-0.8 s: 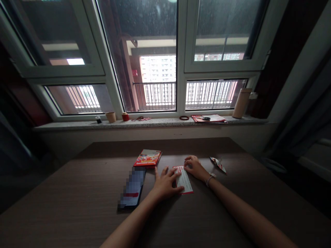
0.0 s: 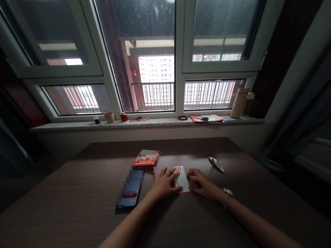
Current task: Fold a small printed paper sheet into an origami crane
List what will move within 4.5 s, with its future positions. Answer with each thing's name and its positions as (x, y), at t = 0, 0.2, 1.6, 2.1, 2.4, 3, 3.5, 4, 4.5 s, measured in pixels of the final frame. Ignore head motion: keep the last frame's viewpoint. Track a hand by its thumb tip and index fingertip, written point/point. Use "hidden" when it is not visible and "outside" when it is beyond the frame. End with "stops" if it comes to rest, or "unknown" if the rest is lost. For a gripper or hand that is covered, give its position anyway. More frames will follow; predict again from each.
left hand: (183, 190)/(181, 174) (182, 189)/(181, 174) (181, 190)/(180, 177) (178, 184)/(179, 178) (178, 185)/(180, 177) (178, 185)/(179, 178) (179, 184)/(179, 179) (179, 182)/(180, 179) (178, 185)/(178, 180)
right hand: (191, 189)/(191, 189) (191, 191)/(192, 191) (192, 182)/(190, 180) (189, 182)/(188, 183) (189, 182)/(189, 183) (189, 182)/(188, 182) (189, 180)/(188, 181) (189, 182)/(186, 180) (192, 183)/(188, 184)

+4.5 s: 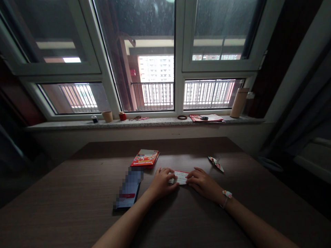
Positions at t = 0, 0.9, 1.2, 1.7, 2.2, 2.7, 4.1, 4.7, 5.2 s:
left hand: (177, 185)/(177, 180) (178, 187)/(177, 181) (177, 186)/(177, 181) (179, 183)/(177, 180) (179, 185)/(177, 180) (179, 185)/(177, 180) (181, 185)/(182, 177) (181, 184)/(182, 175) (181, 182)/(180, 173)
right hand: (191, 183)/(187, 184) (187, 175)/(188, 176) (185, 173)/(187, 175) (185, 175)/(187, 175) (186, 174)/(188, 174) (185, 172)/(186, 174) (185, 171)/(185, 172) (185, 172)/(186, 172) (188, 173)/(186, 173)

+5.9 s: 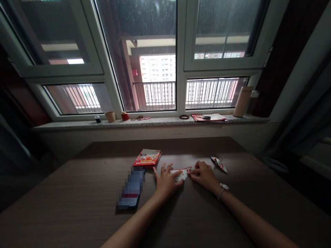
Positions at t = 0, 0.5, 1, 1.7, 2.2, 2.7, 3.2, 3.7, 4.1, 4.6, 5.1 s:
right hand: (191, 175)/(188, 174) (192, 172)/(190, 172) (194, 170)/(193, 170) (192, 168)/(194, 170) (190, 172)/(193, 169) (187, 174)/(186, 171) (186, 179)/(185, 171) (185, 181)/(186, 172) (189, 177)/(187, 175) (187, 182)/(185, 183) (189, 174)/(188, 175)

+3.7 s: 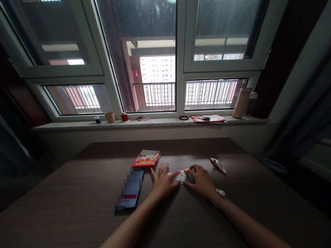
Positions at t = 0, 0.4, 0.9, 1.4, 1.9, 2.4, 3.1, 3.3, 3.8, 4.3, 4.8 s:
right hand: (185, 182)/(185, 173) (188, 178)/(186, 176) (186, 184)/(184, 184) (188, 176)/(187, 176) (190, 168)/(190, 169) (190, 169)/(190, 169) (186, 180)/(189, 169) (185, 183)/(188, 169) (190, 174)/(190, 168) (187, 178)/(187, 179) (189, 174)/(187, 173)

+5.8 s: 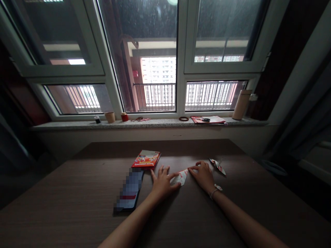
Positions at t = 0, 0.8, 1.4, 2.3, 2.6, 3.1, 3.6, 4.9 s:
left hand: (181, 185)/(179, 175) (180, 185)/(178, 175) (180, 184)/(178, 174) (180, 185)/(178, 175) (180, 185)/(178, 175) (179, 184)/(179, 175) (179, 187)/(179, 179) (173, 179)/(177, 169)
right hand: (191, 168)/(190, 168) (186, 177)/(189, 170) (186, 180)/(186, 171) (188, 173)/(189, 174) (191, 170)/(189, 169) (191, 171)/(188, 167) (187, 181)/(182, 176) (189, 172)/(185, 168)

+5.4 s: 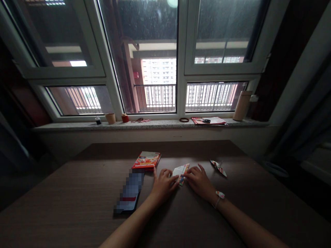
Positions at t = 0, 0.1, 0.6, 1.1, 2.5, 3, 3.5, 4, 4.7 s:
small white and red printed paper sheet: (181, 174) (180, 174) (178, 177) (179, 178) (178, 175) (178, 176) (179, 178) stops
right hand: (188, 179)/(182, 176) (187, 179)/(181, 176) (191, 179)/(185, 178) (188, 178)/(186, 177) (192, 176)/(188, 178) (187, 178)/(186, 180) (188, 177)/(186, 178) (197, 186)/(181, 181) (190, 178)/(185, 180)

